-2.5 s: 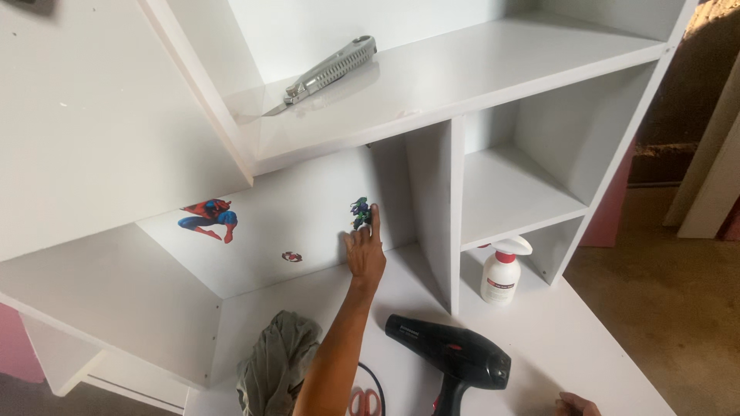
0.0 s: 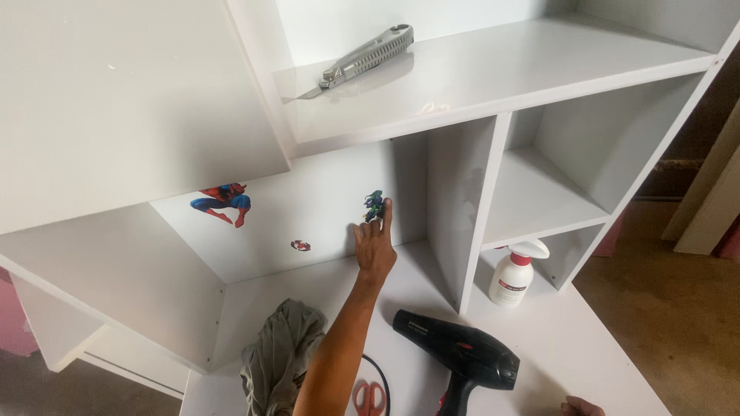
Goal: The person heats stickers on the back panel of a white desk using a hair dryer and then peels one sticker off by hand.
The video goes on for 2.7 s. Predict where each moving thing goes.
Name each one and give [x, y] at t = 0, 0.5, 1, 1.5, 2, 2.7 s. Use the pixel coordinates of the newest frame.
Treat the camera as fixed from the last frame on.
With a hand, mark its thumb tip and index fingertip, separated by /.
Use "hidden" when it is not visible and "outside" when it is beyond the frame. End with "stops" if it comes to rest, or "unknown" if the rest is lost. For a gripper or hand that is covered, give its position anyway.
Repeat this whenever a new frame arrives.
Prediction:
left hand: [382, 244]/[389, 201] [381, 240]/[392, 198] [381, 272]/[380, 248] [382, 271]/[376, 255] stops

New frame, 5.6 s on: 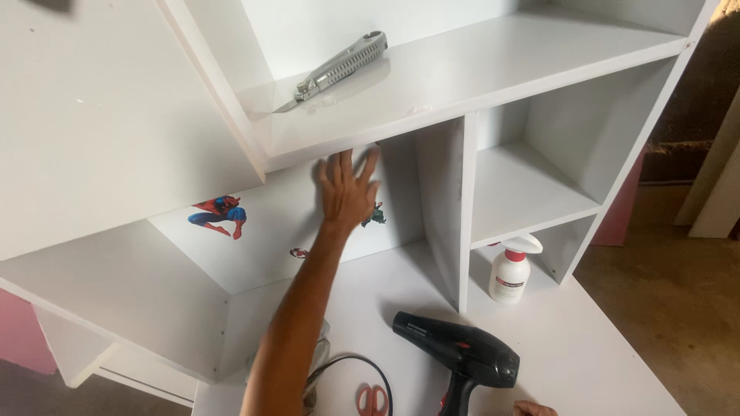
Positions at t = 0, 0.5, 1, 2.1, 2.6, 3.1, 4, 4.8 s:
black hair dryer: [467, 352] [467, 352] [467, 352] [467, 352] [467, 352] [467, 352] [488, 339] [482, 300]
left hand: [379, 184]/[380, 148] [368, 157]/[347, 141] [368, 163]/[343, 129] [331, 122]/[334, 104] [321, 103]/[314, 83] [314, 116]/[321, 106] outside outside

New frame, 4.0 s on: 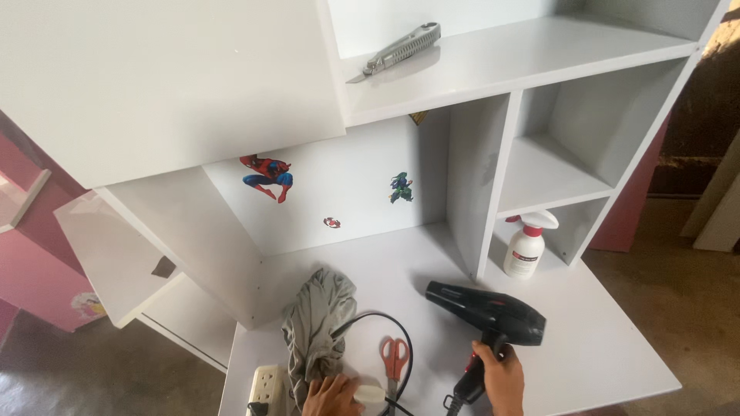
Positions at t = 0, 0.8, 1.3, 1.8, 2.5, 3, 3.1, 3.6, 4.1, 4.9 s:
black hair dryer: [497, 315] [486, 271] [475, 228] [460, 198] [452, 185] [445, 180] [442, 180] [439, 177] [434, 175] [426, 172]
left hand: [361, 409]/[362, 383] [389, 391]/[383, 381] [375, 352]/[377, 334] [311, 282]/[305, 285] [304, 286]/[299, 276] [304, 285]/[296, 262] stops
right hand: [476, 348]/[479, 359] [455, 306]/[462, 287] [454, 256]/[456, 244] [447, 228]/[455, 212] [436, 215]/[443, 199] [427, 209]/[439, 190] [426, 208]/[433, 194] [421, 205]/[429, 189] [415, 203]/[424, 185] [406, 198]/[418, 178]

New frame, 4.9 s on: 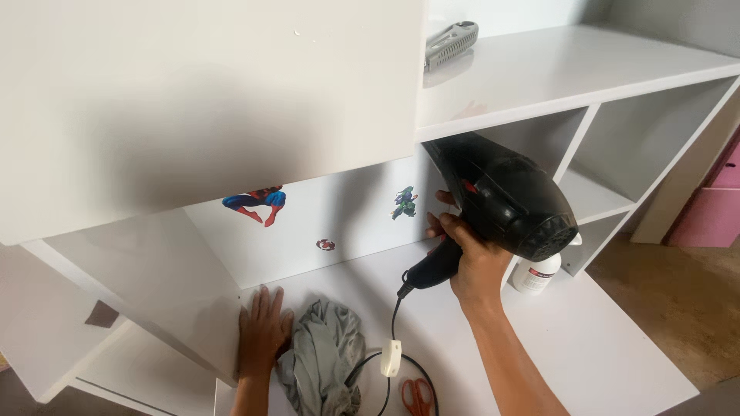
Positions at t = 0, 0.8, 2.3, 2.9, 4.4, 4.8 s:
black hair dryer: [499, 199] [500, 196] [515, 191] [521, 191] [528, 199] [529, 201]
right hand: [444, 223]/[452, 198] [443, 219]/[449, 196] [455, 209]/[461, 188] [461, 208]/[465, 192] [474, 218]/[484, 195] [475, 221]/[484, 200]

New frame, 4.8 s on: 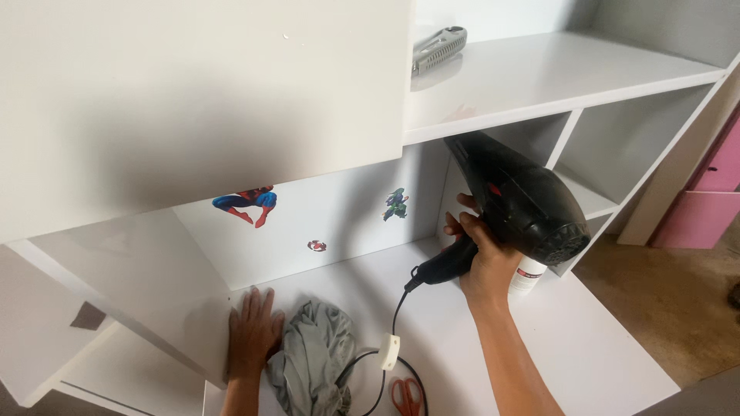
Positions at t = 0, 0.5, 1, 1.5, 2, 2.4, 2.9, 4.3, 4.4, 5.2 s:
black hair dryer: [516, 202] [518, 204] [518, 207] [518, 209] [512, 213] [507, 214] [502, 215] [495, 210] stops
right hand: [464, 222]/[472, 201] [466, 224]/[476, 203] [468, 226]/[480, 205] [467, 230]/[478, 209] [464, 234]/[472, 217] [461, 236]/[466, 220] [456, 235]/[467, 218] [448, 233]/[456, 213] [448, 235]/[454, 217] [440, 230]/[450, 210]

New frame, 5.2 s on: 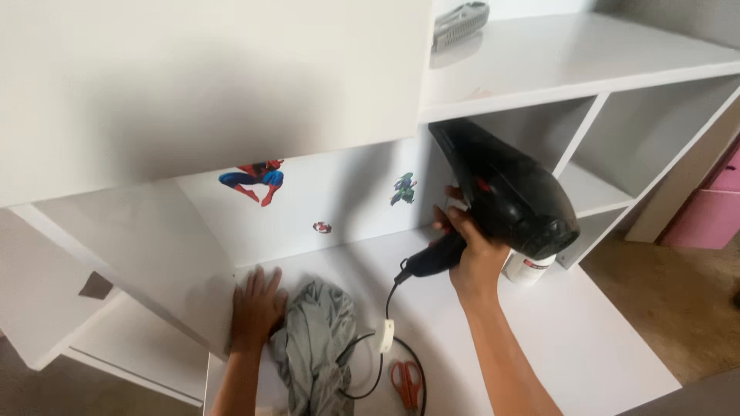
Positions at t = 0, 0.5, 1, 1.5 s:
black hair dryer: [506, 196] [507, 184] [512, 188] [537, 198]
left hand: [288, 294]/[281, 270] [282, 301]/[279, 276] [339, 310]/[336, 289] [403, 356]/[382, 355]
right hand: [449, 216]/[460, 196] [446, 205]/[462, 185] [454, 209]/[466, 199] [481, 221]/[492, 199]

